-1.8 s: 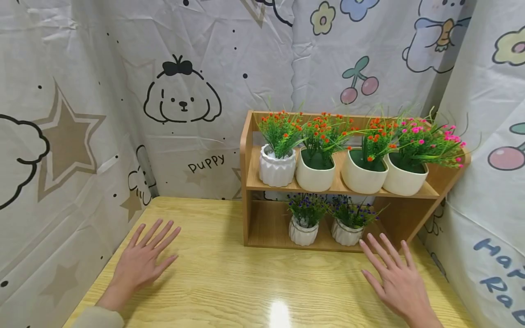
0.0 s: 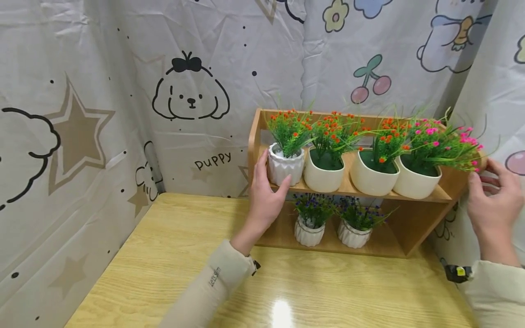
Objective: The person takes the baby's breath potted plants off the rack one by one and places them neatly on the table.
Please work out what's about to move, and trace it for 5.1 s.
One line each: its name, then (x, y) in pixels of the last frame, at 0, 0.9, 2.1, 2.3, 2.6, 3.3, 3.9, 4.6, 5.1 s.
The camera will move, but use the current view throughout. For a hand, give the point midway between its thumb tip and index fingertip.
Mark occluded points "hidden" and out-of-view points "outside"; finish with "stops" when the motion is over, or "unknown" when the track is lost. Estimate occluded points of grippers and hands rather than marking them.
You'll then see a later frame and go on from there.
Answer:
orange flowers in ribbed white pot: (287, 154) (287, 154) (284, 165) (282, 170) (273, 179) (229, 191) (208, 193) (213, 202) (218, 210)
left hand: (278, 162) (282, 160) (280, 172) (276, 176) (267, 185) (225, 199) (204, 200) (209, 208) (216, 214)

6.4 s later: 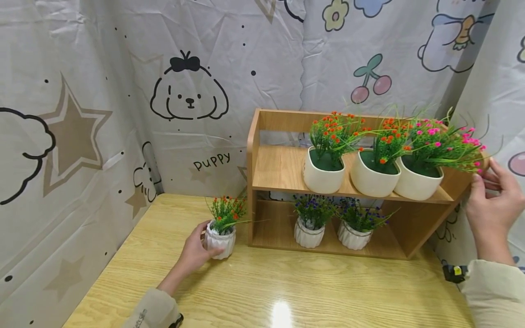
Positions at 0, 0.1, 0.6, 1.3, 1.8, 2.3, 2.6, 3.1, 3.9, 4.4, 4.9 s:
left hand: (219, 232) (219, 232) (219, 234) (221, 236) (206, 218) (251, 194) (290, 182) (317, 161) (319, 163) (323, 167) (320, 173)

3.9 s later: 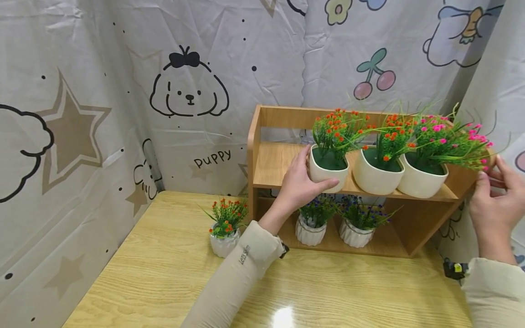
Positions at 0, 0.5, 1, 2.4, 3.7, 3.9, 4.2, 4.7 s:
orange flowers in smooth cream pot: (330, 158) (332, 162) (329, 167) (239, 203) (171, 204) (175, 210) (184, 216) (187, 223)
left hand: (321, 161) (325, 165) (322, 171) (234, 206) (173, 209) (176, 213) (183, 220) (187, 227)

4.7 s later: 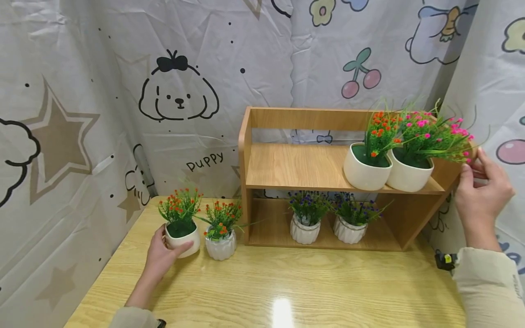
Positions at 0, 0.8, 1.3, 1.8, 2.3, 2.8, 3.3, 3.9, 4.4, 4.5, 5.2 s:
left hand: (181, 231) (181, 234) (179, 237) (175, 236) (160, 207) (246, 186) (330, 163) (358, 156) (354, 157) (353, 157) (357, 164)

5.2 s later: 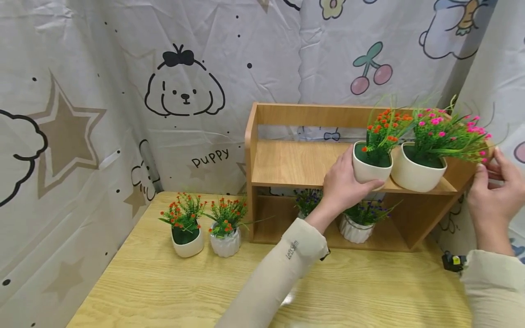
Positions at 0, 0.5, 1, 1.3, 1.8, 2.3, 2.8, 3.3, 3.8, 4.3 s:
orange flowers in cream 'Life' pot: (375, 155) (366, 159) (345, 166) (334, 179) (290, 200) (254, 230) (235, 251) (227, 262) (227, 269) (220, 271)
left hand: (366, 162) (359, 165) (339, 172) (325, 184) (283, 207) (250, 235) (233, 255) (223, 264) (221, 267) (212, 270)

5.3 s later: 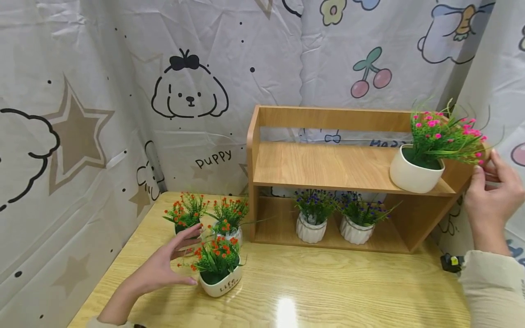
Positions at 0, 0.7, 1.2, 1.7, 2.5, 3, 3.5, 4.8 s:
pink flowers in cream pot: (423, 157) (423, 157) (423, 157) (424, 158) (427, 158) (427, 159) (426, 160) (387, 161)
left hand: (201, 248) (296, 202) (371, 164) (402, 159) (411, 165) (409, 166) (411, 169) (375, 171)

